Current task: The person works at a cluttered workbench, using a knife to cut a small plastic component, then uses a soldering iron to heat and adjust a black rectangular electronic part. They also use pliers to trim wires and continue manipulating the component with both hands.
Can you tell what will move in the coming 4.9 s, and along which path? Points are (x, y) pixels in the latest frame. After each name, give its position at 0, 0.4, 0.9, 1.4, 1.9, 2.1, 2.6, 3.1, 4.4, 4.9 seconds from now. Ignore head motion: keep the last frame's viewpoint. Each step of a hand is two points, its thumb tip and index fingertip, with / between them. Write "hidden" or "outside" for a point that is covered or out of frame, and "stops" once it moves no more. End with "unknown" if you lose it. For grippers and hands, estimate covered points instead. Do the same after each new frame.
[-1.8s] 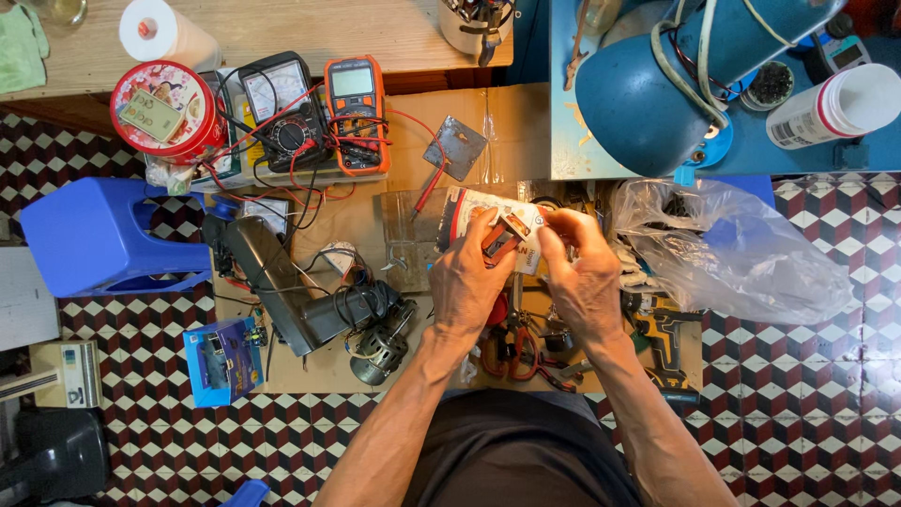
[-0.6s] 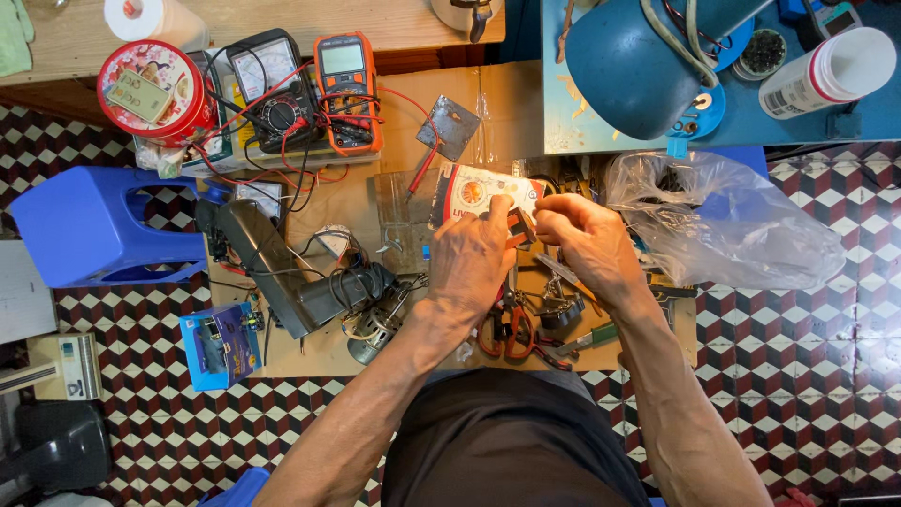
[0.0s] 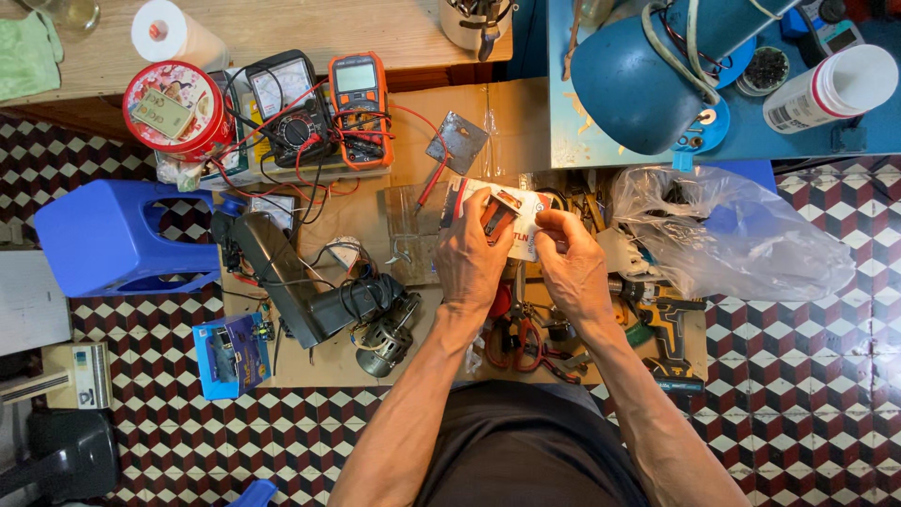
small transformer with copper coil and soldering tip: (500, 213) (504, 213) (501, 208) (490, 220) (489, 229) (490, 231) (487, 231) (511, 246) (498, 267) (502, 266)
left hand: (511, 225)/(485, 190) (517, 223)/(486, 182) (503, 215)/(499, 179) (488, 208)/(493, 193) (492, 212)/(495, 208) (495, 217)/(500, 207) (476, 214)/(483, 190) (488, 233)/(498, 218) (475, 245)/(502, 247) (488, 249)/(510, 249)
right hand: (539, 232)/(540, 217) (527, 223)/(532, 202) (534, 225)/(538, 201) (538, 247)/(540, 234) (517, 264)/(517, 250) (501, 259)/(497, 250) (501, 257)/(493, 243) (575, 235)/(555, 241) (541, 261)/(540, 262) (541, 262)/(535, 263)

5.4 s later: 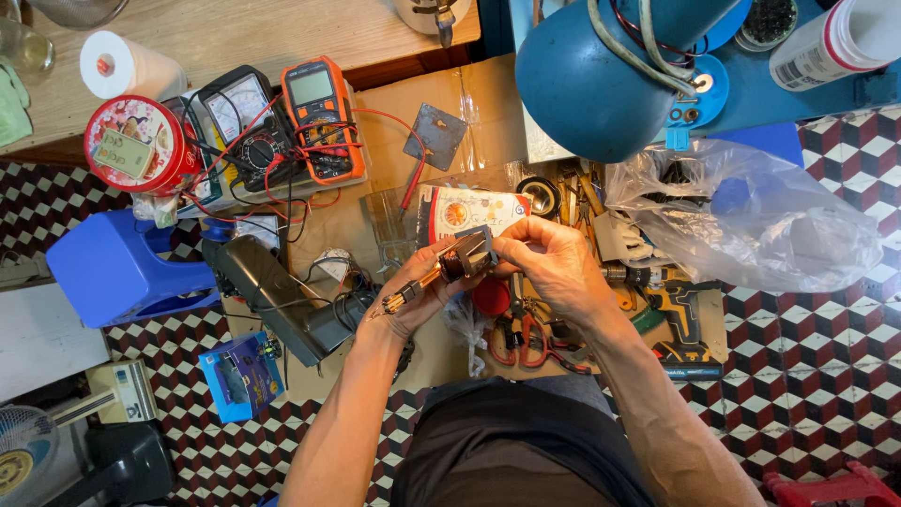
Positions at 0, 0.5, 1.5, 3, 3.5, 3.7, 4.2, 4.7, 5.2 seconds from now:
small transformer with copper coil and soldering tip: (465, 258) (466, 265) (477, 251) (556, 228) (562, 232) (555, 238) (517, 265) (506, 265) (501, 252)
left hand: (430, 253)/(475, 237) (445, 254)/(473, 246) (459, 274)/(483, 248) (522, 235)/(528, 222) (527, 237)/(534, 225) (522, 247)/(528, 232) (492, 267)/(504, 239) (489, 268)/(502, 246) (481, 258)/(509, 233)
right hand: (498, 242)/(493, 249) (496, 251)/(493, 255) (486, 278)/(503, 220) (523, 251)/(527, 233) (530, 252)/(541, 236) (532, 257)/(524, 242) (498, 267)/(526, 228) (494, 274)/(518, 232) (499, 266)/(522, 222)

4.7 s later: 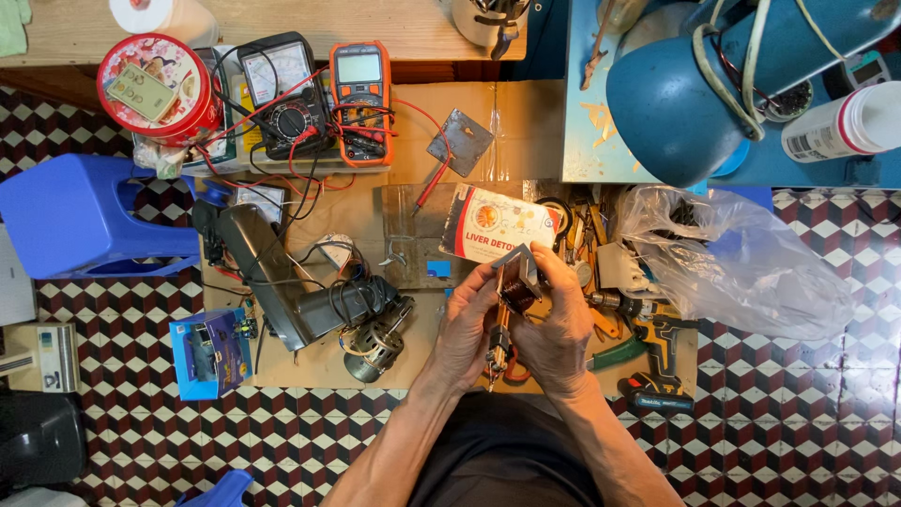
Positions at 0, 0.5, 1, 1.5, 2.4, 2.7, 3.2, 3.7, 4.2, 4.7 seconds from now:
small transformer with copper coil and soldering tip: (515, 282) (515, 269) (540, 268) (533, 260) (522, 267) (519, 269) (523, 268) (600, 254) (601, 256) (573, 258)
left hand: (498, 282)/(510, 263) (493, 271)/(518, 253) (517, 262)/(535, 256) (500, 271)/(535, 242) (503, 266)/(518, 257) (497, 269)/(519, 258) (505, 263)/(520, 257) (572, 250)/(579, 241) (569, 255)/(578, 246) (544, 255)/(559, 247)
right hand: (502, 288)/(538, 252) (512, 281)/(549, 242) (526, 268)/(579, 245) (533, 273)/(571, 238) (518, 270)/(562, 241) (514, 272)/(563, 239) (525, 280)/(564, 244) (566, 261)/(578, 251) (563, 267)/(572, 257) (557, 284)/(594, 237)

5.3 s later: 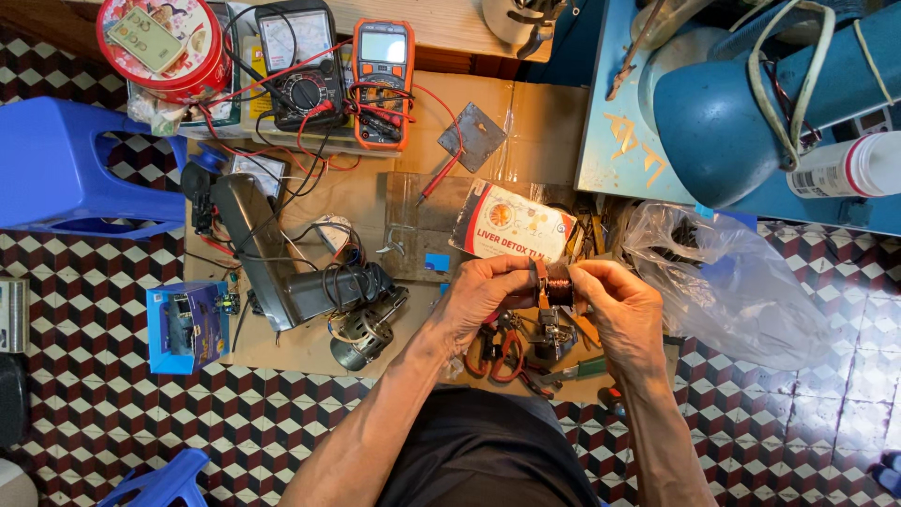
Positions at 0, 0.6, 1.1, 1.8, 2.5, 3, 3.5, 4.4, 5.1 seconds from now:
small transformer with copper coil and soldering tip: (553, 284) (556, 287) (561, 289) (524, 249) (543, 241) (540, 236) (534, 235) (507, 253) (504, 266)
left hand: (531, 272)/(545, 266) (535, 277)/(550, 273) (535, 277)/(551, 276) (505, 230)/(513, 235) (523, 227)/(526, 229) (521, 213)/(522, 225) (511, 266)/(517, 208) (515, 268)/(515, 227) (509, 283)/(513, 240)
right hand: (576, 275)/(570, 269) (579, 283)/(574, 277) (584, 286)/(578, 275) (520, 285)/(543, 217) (527, 259)/(549, 218) (519, 253)/(539, 234) (519, 249)/(544, 224) (549, 264)/(558, 244) (530, 250)/(526, 258)

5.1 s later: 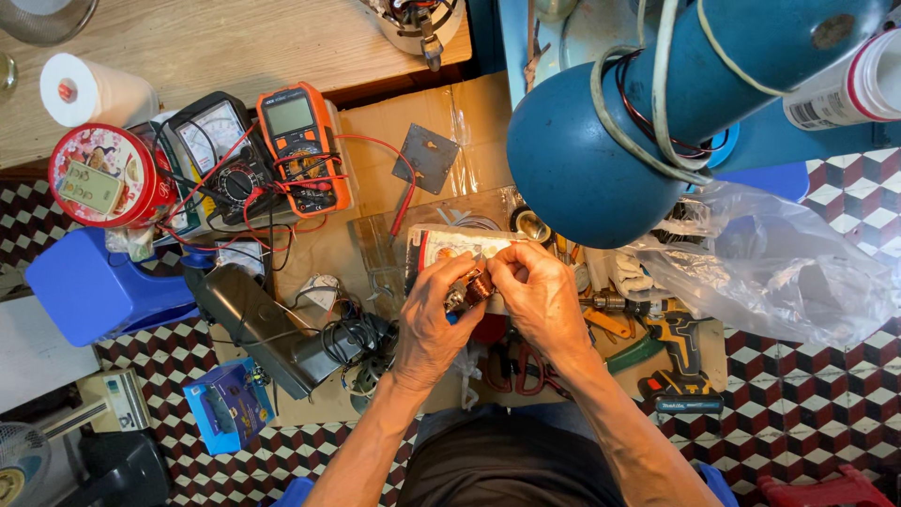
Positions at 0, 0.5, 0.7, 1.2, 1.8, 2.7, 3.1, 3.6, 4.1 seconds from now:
small transformer with copper coil and soldering tip: (472, 286) (480, 289) (484, 287) (482, 289) (469, 275) (480, 275) (472, 264) (490, 285) (505, 283)
left hand: (483, 300)/(468, 261) (493, 305)/(479, 262) (497, 308)/(481, 259) (498, 310)/(479, 254) (495, 295)/(462, 249) (515, 296)/(472, 248) (502, 284)/(488, 248) (519, 314)/(475, 238) (525, 318)/(501, 254)
right hand: (494, 262)/(497, 268) (501, 262)/(502, 267) (505, 263)/(502, 269) (509, 263)/(505, 266) (525, 274)/(511, 269) (532, 277)/(508, 259) (541, 282)/(542, 262) (530, 315)/(533, 260) (531, 308)/(531, 267)

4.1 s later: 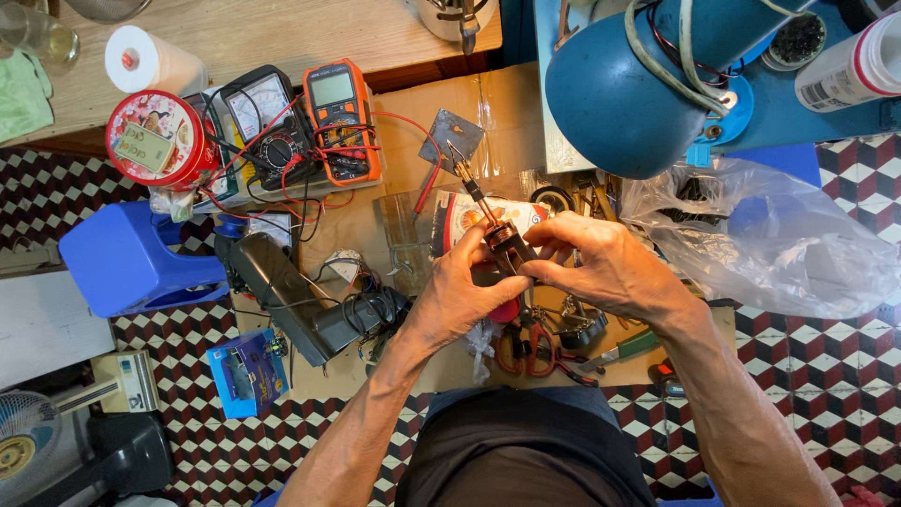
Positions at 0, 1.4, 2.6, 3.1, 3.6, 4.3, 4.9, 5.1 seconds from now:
small transformer with copper coil and soldering tip: (508, 249) (481, 243) (486, 252) (486, 252) (488, 252) (499, 256) (506, 250) (510, 249)
left hand: (524, 280)/(506, 226) (501, 259)/(454, 205) (506, 271)/(460, 214) (503, 273)/(460, 214) (507, 274)/(461, 213) (500, 271)/(469, 208) (521, 277)/(474, 203) (521, 276)/(476, 202)
right hand: (530, 271)/(532, 237) (518, 269)/(511, 247) (520, 274)/(513, 254) (517, 274)/(510, 254) (521, 274)/(512, 255) (526, 276)/(521, 254) stops

